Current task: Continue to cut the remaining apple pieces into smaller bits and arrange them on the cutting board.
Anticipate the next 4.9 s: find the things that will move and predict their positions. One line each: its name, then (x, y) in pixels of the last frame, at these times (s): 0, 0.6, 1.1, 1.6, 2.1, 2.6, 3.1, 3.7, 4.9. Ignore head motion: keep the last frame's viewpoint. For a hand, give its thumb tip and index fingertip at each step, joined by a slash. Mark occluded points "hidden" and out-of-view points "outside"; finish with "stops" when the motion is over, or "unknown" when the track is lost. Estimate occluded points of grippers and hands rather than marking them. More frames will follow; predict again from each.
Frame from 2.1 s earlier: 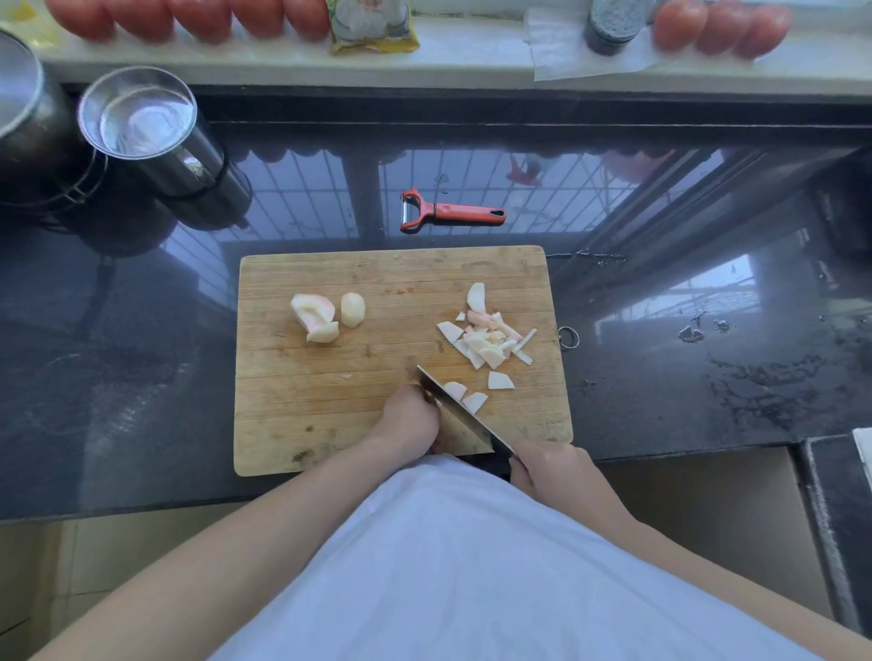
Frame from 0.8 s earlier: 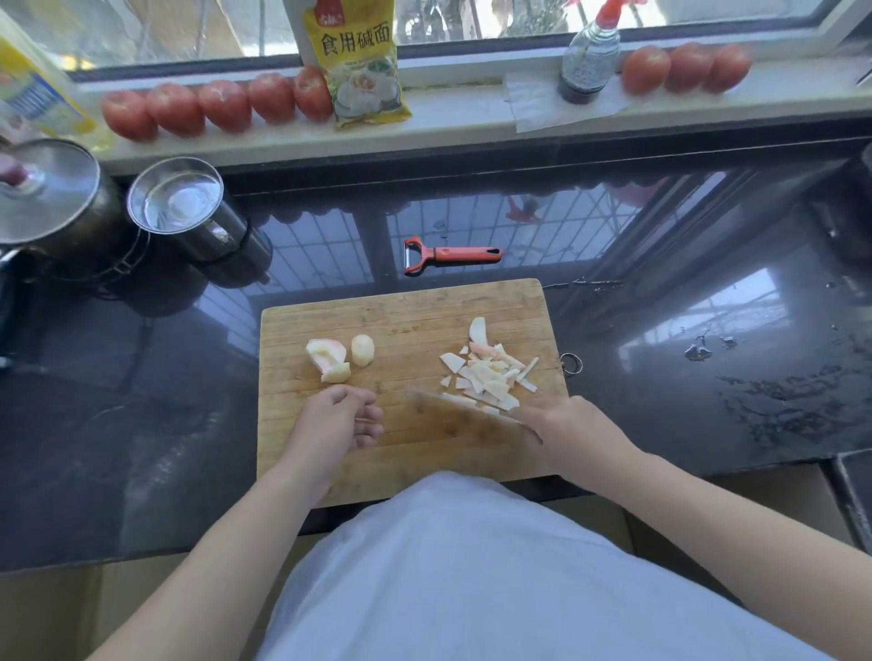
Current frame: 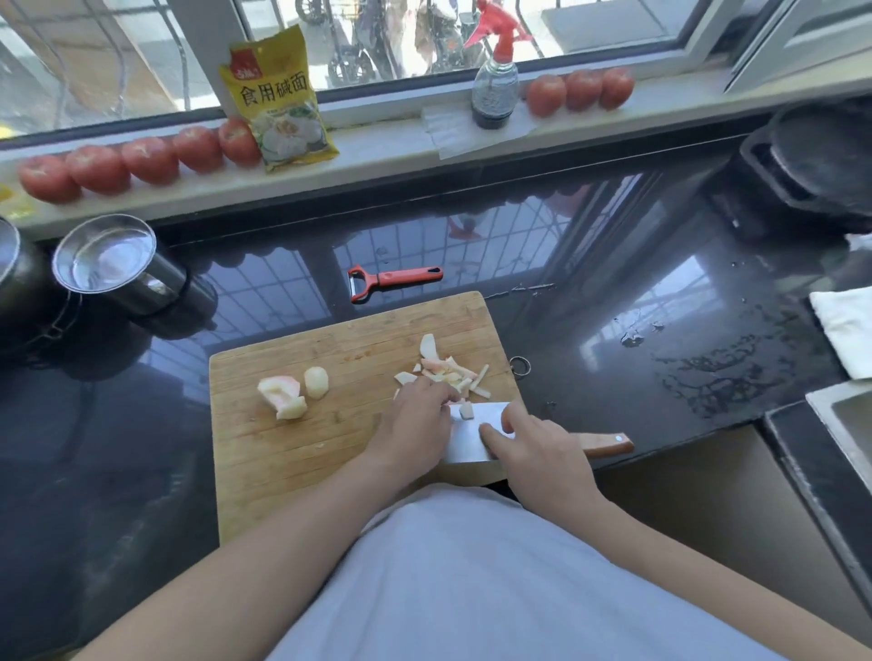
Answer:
cleaver with wooden handle: (456, 432) (427, 414) (352, 475) (423, 403) (417, 390) (349, 455) (428, 400) (413, 450) (385, 431)
small peeled apple wedge: (292, 409) (292, 409) (293, 405) (289, 412) (279, 458) (269, 508) (380, 450) stops
left hand: (437, 404)/(457, 398) (285, 433)/(299, 423) (287, 410)/(294, 384) (269, 440)/(270, 419) (287, 431)/(297, 417) (268, 492)/(260, 498) (375, 438)/(367, 452) (367, 477)/(386, 453) (369, 497)/(382, 459)
right hand: (542, 468)/(512, 447) (504, 454)/(485, 439) (416, 476)/(426, 490) (471, 443)/(473, 463) (467, 434)/(478, 455) (409, 475)/(418, 488) (477, 443)/(484, 464) (478, 487)/(477, 490) (444, 461)/(456, 472)

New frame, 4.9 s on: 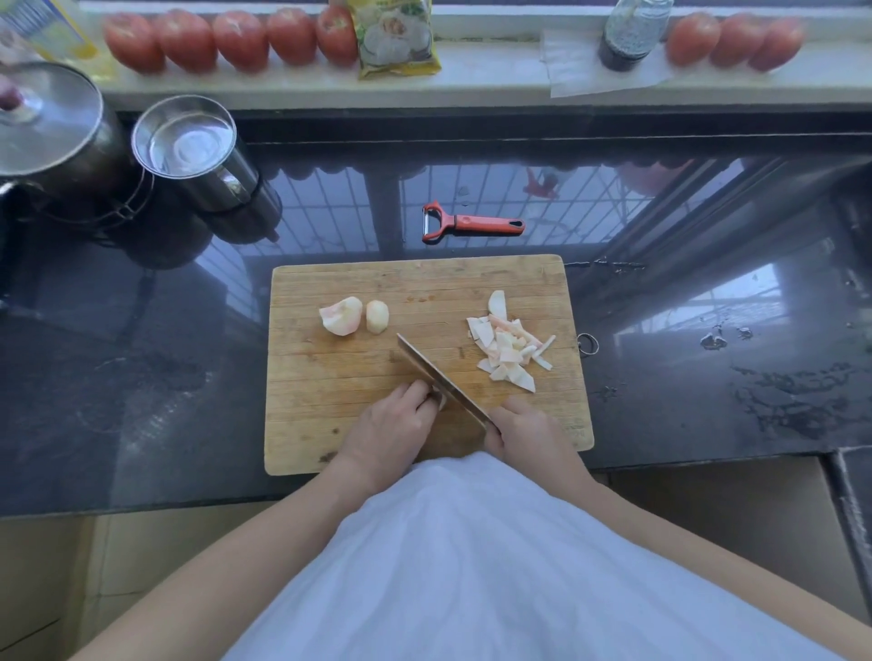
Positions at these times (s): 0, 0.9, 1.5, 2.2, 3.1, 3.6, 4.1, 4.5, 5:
cleaver with wooden handle: (443, 382) (450, 383) (433, 382) (449, 401) (446, 401) (455, 407) (431, 388) (452, 407) (460, 411)
left hand: (413, 441)/(432, 407) (415, 433)/(426, 405) (417, 432)/(428, 408) (416, 436)/(424, 409) (405, 456)/(424, 408) (417, 461)/(428, 422) (410, 444)/(422, 420) (408, 450)/(419, 427) (404, 448)/(417, 425)
right hand: (498, 424)/(509, 438) (504, 432)/(512, 444) (492, 424)/(498, 434) (514, 452)/(523, 459) (505, 442)/(513, 452) (516, 443)/(524, 461) (484, 420)/(491, 429) (518, 450)/(522, 462) (528, 460)/(533, 469)

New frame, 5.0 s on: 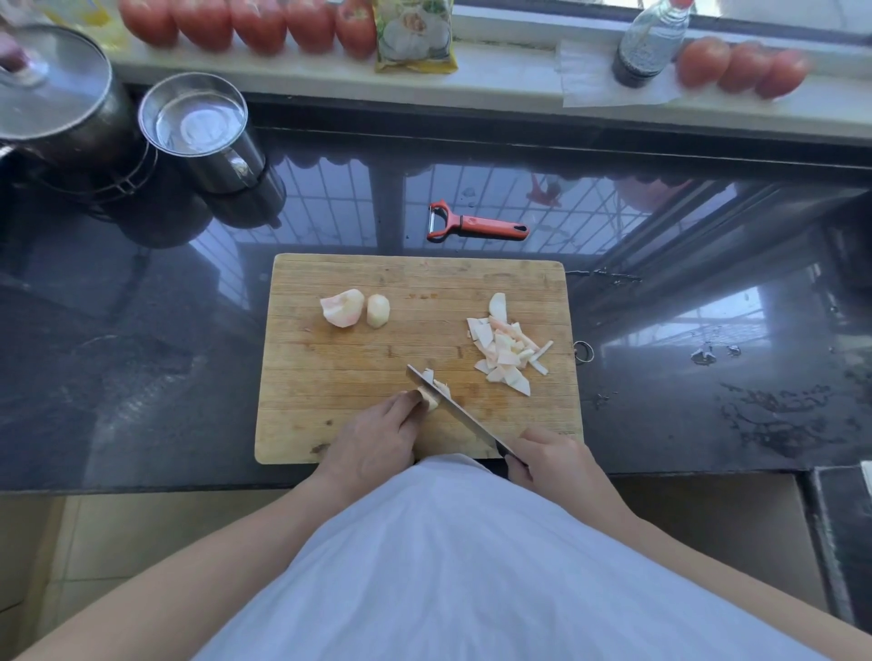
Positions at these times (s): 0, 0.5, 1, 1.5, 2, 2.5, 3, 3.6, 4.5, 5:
cleaver with wooden handle: (456, 410) (458, 410) (448, 410) (449, 412) (432, 400) (444, 408) (451, 419) (425, 389) (444, 391) (429, 404)
small peeled apple wedge: (428, 398) (428, 397) (422, 394) (418, 396) (417, 399) (413, 396) (412, 393) (397, 379) (401, 394) (404, 403)
left hand: (398, 444)/(411, 421) (397, 445)/(412, 419) (397, 454)/(419, 417) (407, 457)/(417, 421) (404, 458)/(410, 440) (400, 459)/(412, 430) (397, 455)/(408, 434) (388, 383)/(389, 385) (393, 396)/(400, 419) (404, 413)/(418, 428)
right hand: (521, 462)/(526, 471) (520, 463)/(527, 472) (501, 456)/(510, 467) (505, 467)/(509, 473) (490, 459)/(495, 466) (501, 457)/(505, 469) (509, 474)/(518, 481) (470, 437)/(478, 440) (485, 429)/(492, 444) (484, 440)/(497, 455)

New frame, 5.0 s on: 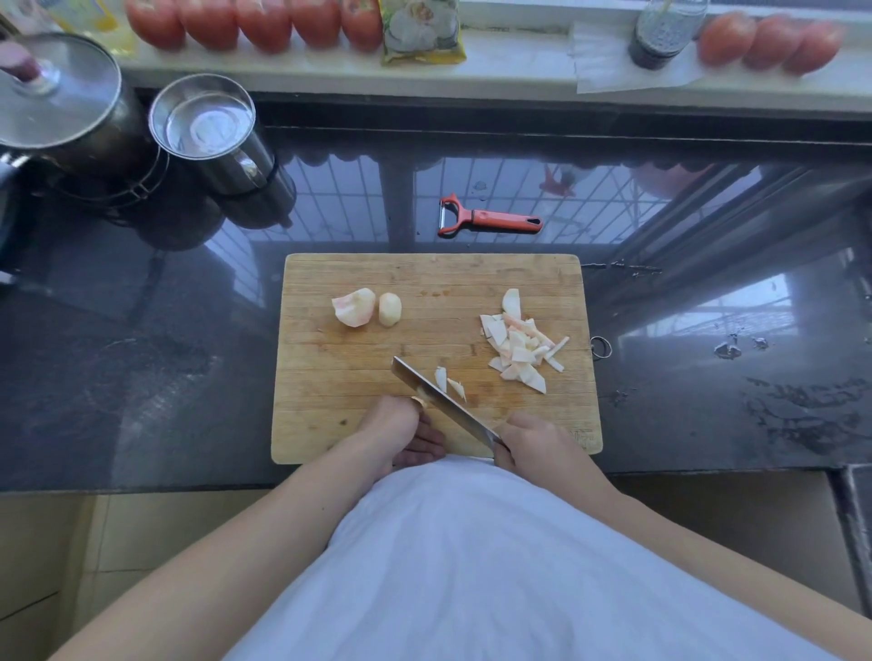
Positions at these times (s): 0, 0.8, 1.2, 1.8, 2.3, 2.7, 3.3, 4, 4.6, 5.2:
cleaver with wooden handle: (443, 403) (420, 389) (442, 409) (445, 413) (439, 383) (418, 402) (500, 352) (529, 375) (530, 390) (532, 384)
left hand: (417, 412)/(432, 427) (413, 414)/(434, 430) (420, 416)/(436, 425) (420, 415)/(432, 430) (421, 406)/(432, 427) (335, 377)/(348, 382) (372, 353)/(382, 335) (521, 377)/(539, 361) (520, 368)/(528, 365) (476, 355)/(496, 363)
right hand: (499, 439)/(512, 455) (471, 426)/(480, 435) (504, 453)/(521, 468) (504, 449)/(516, 461) (490, 426)/(493, 437) (471, 440)/(483, 446) (537, 409)/(528, 418) (616, 422)/(587, 392) (585, 403)/(567, 400) (601, 407)/(580, 394)

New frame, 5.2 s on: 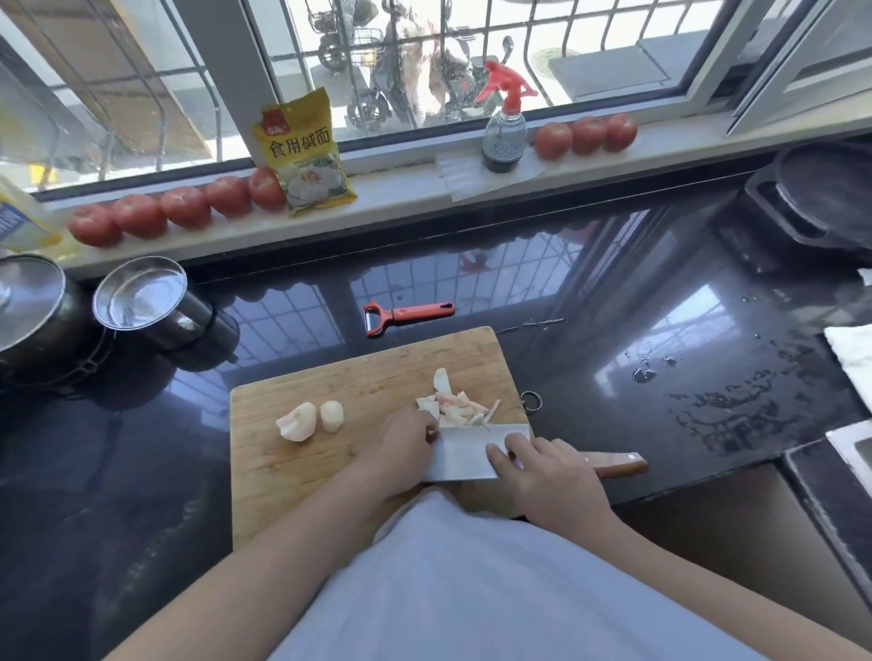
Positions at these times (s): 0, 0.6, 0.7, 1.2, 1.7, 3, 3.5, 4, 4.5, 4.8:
cleaver with wooden handle: (466, 454) (457, 463) (441, 473) (444, 476) (425, 439) (390, 456) (411, 477) (398, 470) (411, 476) (411, 475)
oval peeled apple piece: (331, 416) (331, 416) (331, 416) (353, 446) (377, 479) (390, 476) stops
left hand: (412, 439)/(434, 442) (420, 419)/(442, 404) (387, 399)/(403, 387) (334, 408)/(341, 404) (370, 483)/(375, 476) (376, 496)/(385, 481) (373, 498)/(384, 480) (372, 500)/(384, 484) stops
right hand: (531, 459)/(511, 452) (528, 466)/(514, 470) (520, 494)/(502, 487) (496, 506)/(501, 509) (485, 488)/(490, 490) (433, 502)/(451, 501) (477, 508)/(483, 515) (456, 507)/(461, 504) (473, 509)/(477, 513) (475, 512)/(481, 517)

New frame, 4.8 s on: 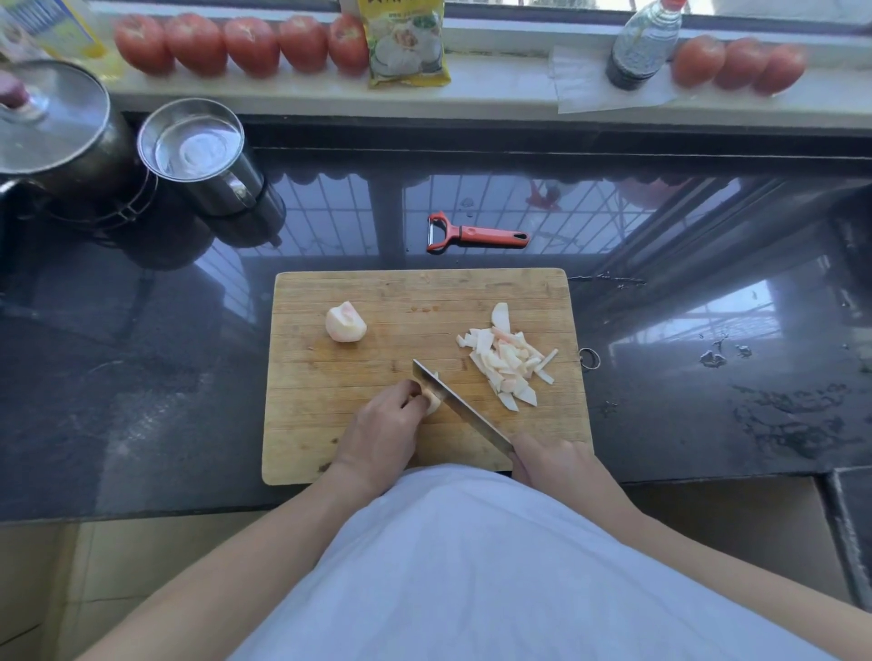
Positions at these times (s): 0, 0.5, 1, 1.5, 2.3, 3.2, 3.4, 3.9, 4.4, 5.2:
cleaver with wooden handle: (462, 406) (438, 392) (457, 409) (448, 399) (441, 390) (455, 416) (427, 387) (447, 410) (448, 406) (462, 380)
left hand: (407, 422)/(419, 409) (402, 420)/(416, 416) (400, 426)/(417, 413) (405, 423)/(418, 412) (410, 417)/(416, 417) (418, 392)/(411, 402) stops
right hand: (522, 457)/(529, 465) (483, 436)/(497, 440) (510, 459)/(520, 463) (499, 448)/(513, 455) (480, 442)/(491, 446) (507, 464)/(513, 469) (475, 436)/(482, 443) (502, 463)/(511, 468) (498, 449)/(508, 456) (500, 435)/(510, 448)

